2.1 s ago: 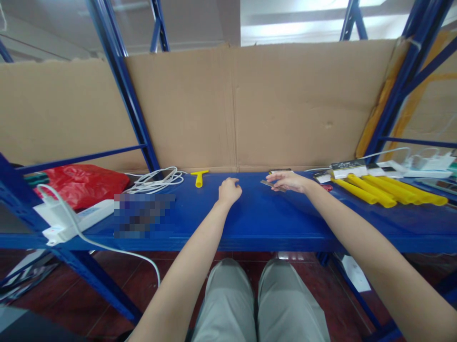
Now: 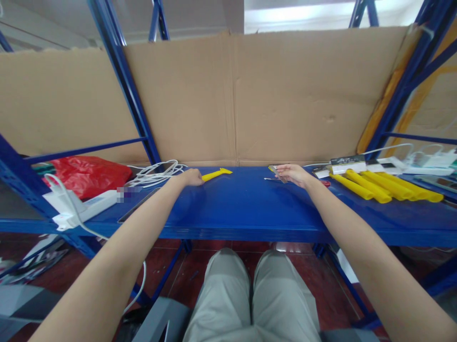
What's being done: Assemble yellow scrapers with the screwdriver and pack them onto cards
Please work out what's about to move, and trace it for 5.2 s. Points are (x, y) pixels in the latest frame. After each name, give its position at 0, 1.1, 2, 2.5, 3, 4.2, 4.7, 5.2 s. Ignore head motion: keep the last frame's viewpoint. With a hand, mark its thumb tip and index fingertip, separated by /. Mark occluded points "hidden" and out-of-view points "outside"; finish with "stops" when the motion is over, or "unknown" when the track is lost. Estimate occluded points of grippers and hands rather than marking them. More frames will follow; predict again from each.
yellow scraper handle: (214, 175) (234, 180) (231, 187) (233, 187) stops
metal scraper blade: (275, 173) (277, 175) (276, 178) (273, 180) (261, 180) stops
left hand: (203, 183)/(200, 184) (231, 183)/(230, 181) (242, 185)/(248, 179) (245, 187)/(253, 180) (248, 186)/(256, 180) (246, 186)/(257, 181) stops
right hand: (277, 175)/(274, 168) (277, 177)/(275, 169) (275, 180)/(272, 171) (269, 179)/(268, 173) (258, 181)/(262, 179) (255, 178)/(260, 179) (255, 188)/(260, 189) (256, 189)/(263, 191)

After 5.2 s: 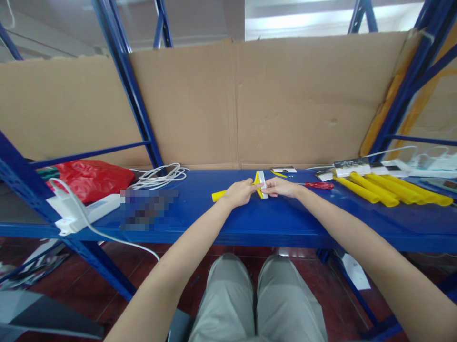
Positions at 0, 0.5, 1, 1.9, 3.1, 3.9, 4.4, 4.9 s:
metal scraper blade: (264, 184) (263, 186) (268, 189) (266, 182) (256, 190) stops
yellow scraper clamp plate: (279, 175) (279, 175) (279, 175) (279, 175) (279, 175) (275, 174) (276, 168) (269, 160)
left hand: (253, 190)/(263, 184) (254, 191)/(262, 186) (257, 191)/(266, 186) (254, 188)/(262, 182) (249, 193)/(253, 193) stops
right hand: (260, 193)/(266, 195) (260, 184)/(265, 185) (261, 179)/(263, 182) (260, 172)/(266, 182) (279, 176)/(276, 173) (279, 176)/(278, 177) (278, 167)/(277, 167) (270, 159)/(273, 159)

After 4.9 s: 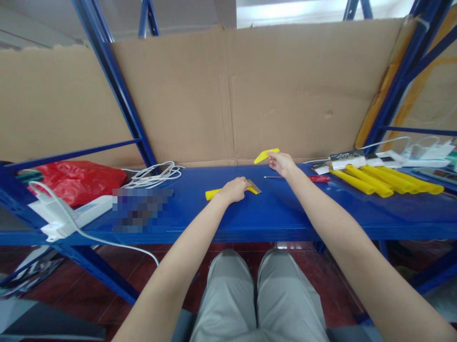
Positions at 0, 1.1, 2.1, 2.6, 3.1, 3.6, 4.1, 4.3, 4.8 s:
yellow scraper clamp plate: (266, 155) (254, 182) (253, 187) (254, 182) (259, 183) stops
left hand: (245, 189)/(251, 189) (247, 189)/(248, 182) (245, 188)/(250, 189) (245, 184)/(249, 186) (250, 185)/(252, 186) (250, 188)/(255, 173) (249, 185)/(253, 177) stops
right hand: (267, 154)/(270, 153) (252, 180)/(256, 179) (251, 182)/(255, 182) (255, 176)/(256, 176) (255, 177)/(253, 176) (253, 178)/(252, 176) (252, 174)/(250, 175) (254, 173)/(251, 171) (256, 175)/(253, 173)

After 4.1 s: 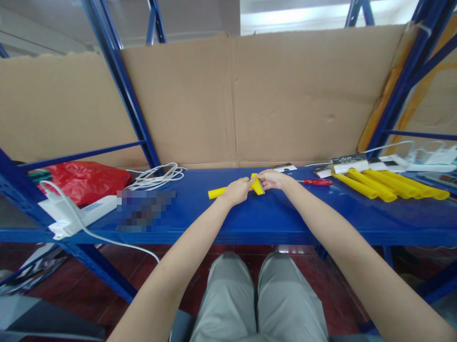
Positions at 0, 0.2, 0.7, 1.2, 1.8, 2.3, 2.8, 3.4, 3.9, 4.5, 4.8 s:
yellow scraper handle: (234, 190) (237, 190) (237, 189) (230, 188) (229, 189) (226, 190) stops
left hand: (250, 187)/(255, 179) (252, 188)/(257, 180) (252, 189)/(257, 180) (247, 184)/(251, 174) (245, 185)/(247, 175) (242, 182)/(246, 174) stops
right hand: (254, 177)/(252, 178) (256, 175)/(253, 173) (258, 178)/(255, 175) (252, 175)/(250, 174) (248, 181)/(248, 179) (247, 177)/(247, 177) stops

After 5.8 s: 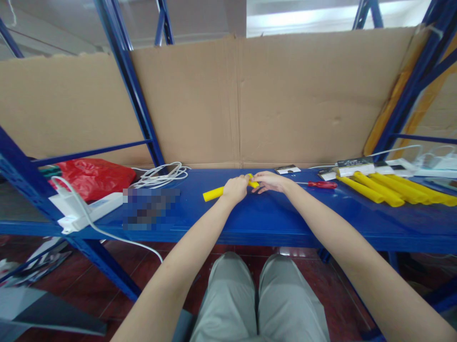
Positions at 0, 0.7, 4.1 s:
right hand: (248, 180)/(249, 180) (289, 166)/(287, 167) (257, 178)/(259, 182)

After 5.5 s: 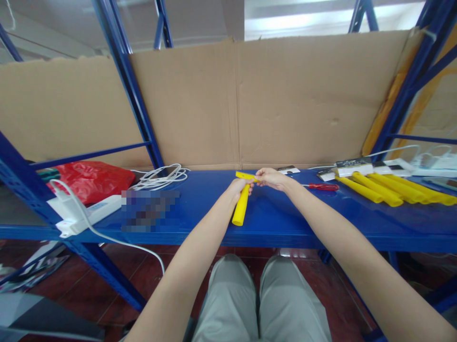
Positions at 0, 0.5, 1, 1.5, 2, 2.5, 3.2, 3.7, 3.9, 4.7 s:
yellow scraper handle: hidden (242, 198) (244, 187) (237, 175) (238, 176) (237, 175) (239, 177) (228, 177) (231, 179) (228, 197)
metal scraper blade: hidden hidden (246, 153) (245, 151) (247, 152) (245, 152) (231, 147) (216, 150) (221, 150) hidden
yellow scraper clamp plate: (246, 177) (245, 174) (246, 159) (245, 157) (247, 158) (244, 158) (232, 153) (218, 154) (223, 154) (239, 179)
right hand: (254, 180)/(255, 176) (253, 174)/(256, 172) (252, 155)/(255, 159) (256, 156)/(253, 157) (253, 157)/(251, 157) (252, 155)/(252, 157) (247, 165)/(249, 169) (277, 165)/(275, 168) (302, 171)/(301, 173) (298, 186)/(298, 186)

